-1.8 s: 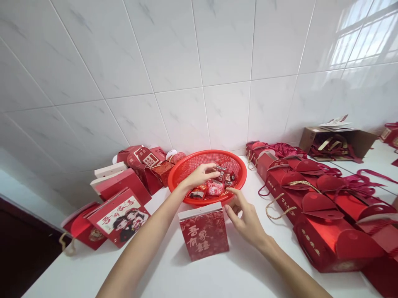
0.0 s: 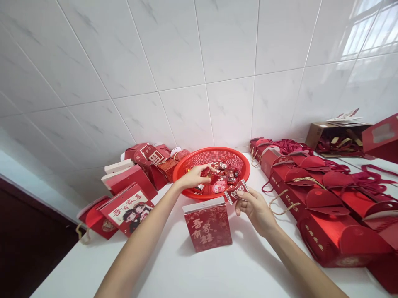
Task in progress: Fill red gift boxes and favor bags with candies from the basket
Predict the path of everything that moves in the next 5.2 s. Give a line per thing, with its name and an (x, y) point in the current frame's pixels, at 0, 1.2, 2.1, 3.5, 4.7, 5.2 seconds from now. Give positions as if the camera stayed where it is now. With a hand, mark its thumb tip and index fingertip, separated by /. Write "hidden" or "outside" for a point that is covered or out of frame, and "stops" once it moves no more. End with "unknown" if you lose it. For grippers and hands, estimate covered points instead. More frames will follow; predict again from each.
bunch of red and white wrapped candies: (236, 193) (238, 192) (238, 194) (247, 188) stops
left hand: (209, 179)/(215, 173) (215, 176)/(219, 175) (200, 194)/(209, 186) (222, 191)/(227, 187) (214, 178)/(218, 176) (219, 183)/(222, 182)
right hand: (236, 191)/(235, 194) (235, 191)/(234, 193) (236, 189)/(233, 192) (252, 181)/(247, 182) (251, 182)/(253, 186) (251, 182)/(253, 185)

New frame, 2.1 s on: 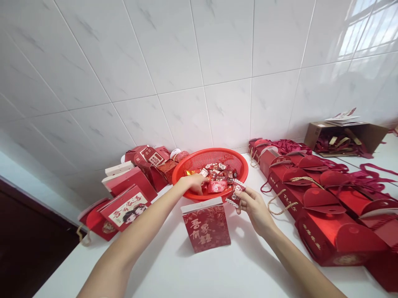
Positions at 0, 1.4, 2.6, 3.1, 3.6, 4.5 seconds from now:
bunch of red and white wrapped candies: (236, 195) (245, 188) stops
left hand: (200, 195)/(208, 187) (221, 192)/(226, 187) (213, 179)/(217, 177) (218, 184)/(221, 183) (212, 180)/(223, 176) (217, 185)/(220, 184)
right hand: (234, 190)/(232, 192) (249, 181)/(244, 182) (249, 182)/(251, 186) stops

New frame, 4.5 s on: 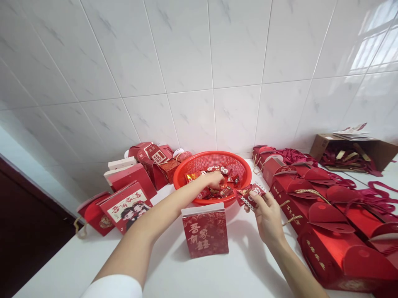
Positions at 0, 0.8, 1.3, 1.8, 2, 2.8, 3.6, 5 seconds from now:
left hand: (218, 189)/(221, 188) (221, 180)/(216, 179) (203, 178)/(208, 179) (205, 180)/(210, 177) (200, 184)/(207, 178) (202, 173)/(208, 171) (198, 187)/(201, 183) (197, 187)/(196, 185)
right hand: (250, 190)/(252, 193) (242, 196)/(244, 186) (246, 194)/(247, 188) (246, 194)/(247, 189) (245, 194)/(247, 189) (245, 194)/(246, 190) stops

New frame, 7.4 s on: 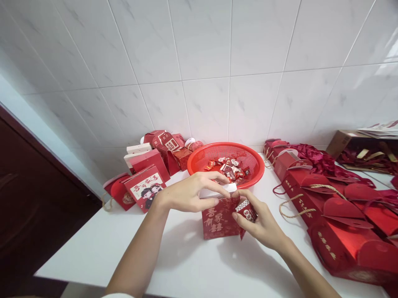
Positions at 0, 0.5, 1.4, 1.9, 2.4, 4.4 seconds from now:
red floral gift box with gold characters: (220, 217) (222, 213) (227, 212) (226, 212) (227, 209) hidden
bunch of red and white wrapped candies: (246, 213) (252, 213) (227, 202) hidden hidden hidden
left hand: (218, 199)/(232, 201) (219, 202)/(222, 193) (225, 211)/(230, 203) (216, 201)/(237, 180) (224, 204)/(223, 205) (158, 172)/(156, 167)
right hand: (235, 213)/(232, 200) (239, 210)/(238, 199) (243, 190)/(239, 180) (239, 199)/(241, 177) (241, 192)/(241, 193) (271, 181)/(269, 174)

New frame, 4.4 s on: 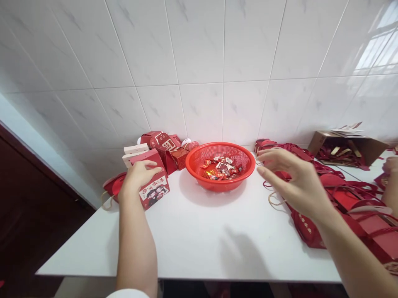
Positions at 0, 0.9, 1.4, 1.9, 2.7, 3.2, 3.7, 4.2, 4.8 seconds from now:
red gift box with cartoon wedding couple: (152, 188) (216, 202) (213, 206) stops
left hand: (159, 169)/(157, 165) (225, 183)/(230, 180) (220, 184)/(218, 185) (226, 183)/(230, 185) (228, 186)/(236, 180) (230, 181)/(231, 182) (225, 156)/(221, 161) (218, 164)/(213, 163) (209, 186)/(213, 187)
right hand: (258, 168)/(257, 163) (223, 193)/(223, 190) (224, 199)/(221, 194) (233, 194)/(231, 186) stops

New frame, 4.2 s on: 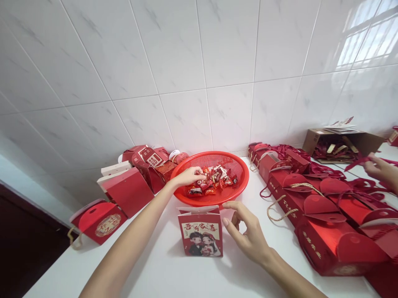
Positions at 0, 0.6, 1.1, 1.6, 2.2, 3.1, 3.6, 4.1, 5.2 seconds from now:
bunch of dark red and gold wrapped candies: hidden hidden hidden (224, 180) (250, 194) (249, 197) stops
left hand: (207, 178)/(203, 177) (199, 206)/(204, 206) (219, 185)/(215, 186) (223, 180)/(224, 173) (216, 183)/(219, 184) (220, 190)/(230, 186) (230, 176)/(230, 180) (238, 183)/(233, 190) (212, 188)/(216, 189)
right hand: (226, 218)/(223, 209) (226, 219)/(223, 210) (232, 211)/(228, 205) (238, 203)/(239, 192) (252, 195)/(254, 197) (252, 192)/(251, 192) (248, 190)/(249, 192) (246, 192)/(249, 188) (243, 195)/(247, 192)

